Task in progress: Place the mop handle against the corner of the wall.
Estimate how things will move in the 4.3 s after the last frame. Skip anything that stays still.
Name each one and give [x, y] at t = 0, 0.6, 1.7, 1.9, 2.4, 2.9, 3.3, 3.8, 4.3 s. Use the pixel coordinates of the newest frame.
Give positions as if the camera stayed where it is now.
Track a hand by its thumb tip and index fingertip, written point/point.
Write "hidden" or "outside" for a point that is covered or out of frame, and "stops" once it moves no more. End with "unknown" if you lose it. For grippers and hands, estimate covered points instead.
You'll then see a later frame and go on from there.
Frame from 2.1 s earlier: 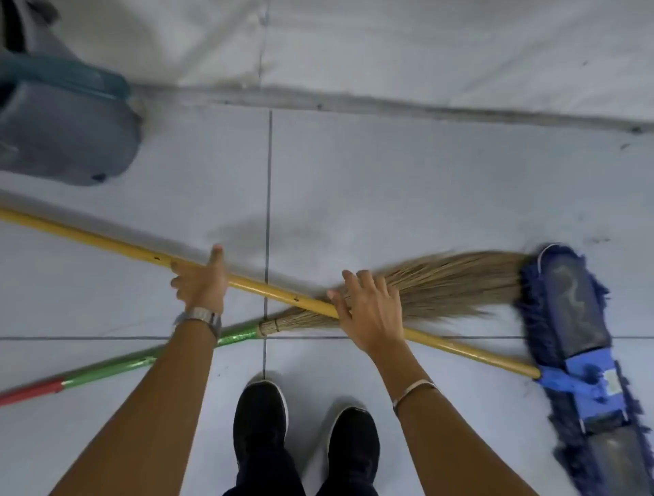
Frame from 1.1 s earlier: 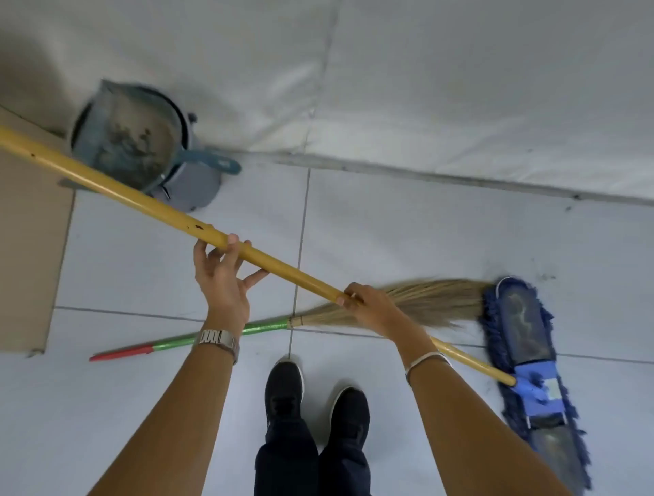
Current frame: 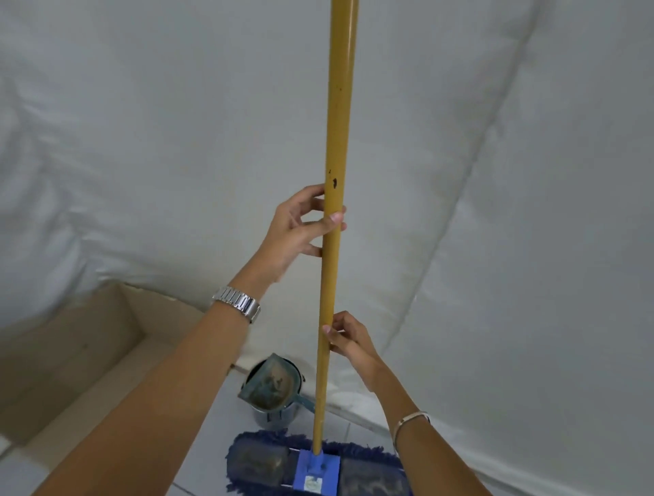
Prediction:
blue flat mop with yellow handle: [328, 302] [159, 267] [133, 238] [148, 248] [167, 248] [161, 253] [174, 258] [171, 255] [162, 261]
left hand: [340, 216]/[340, 189] [124, 193]/[139, 170] [107, 197]/[118, 188] [125, 209]/[135, 202] [151, 209]/[153, 203] [143, 222]/[148, 212] [161, 223]/[166, 215] [156, 224]/[159, 216] [137, 231]/[138, 218]
right hand: [322, 327]/[324, 329] [149, 297]/[146, 286] [126, 250]/[127, 244] [141, 259]/[141, 253] [161, 257]/[165, 253] [154, 257]/[157, 254] [169, 260]/[172, 256] [169, 259]/[173, 255] [161, 260]/[171, 257]

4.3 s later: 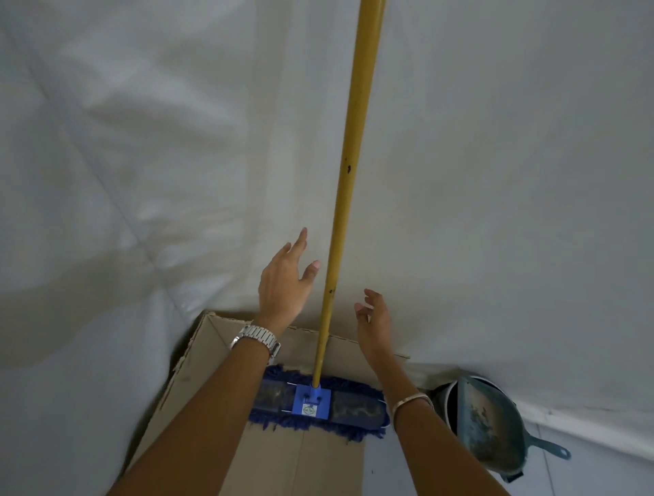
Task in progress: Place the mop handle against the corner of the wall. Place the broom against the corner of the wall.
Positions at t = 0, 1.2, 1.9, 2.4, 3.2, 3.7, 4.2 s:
left hand: [318, 260]/[301, 225] outside outside outside outside unknown
right hand: [359, 305]/[364, 292] outside outside outside outside outside unknown

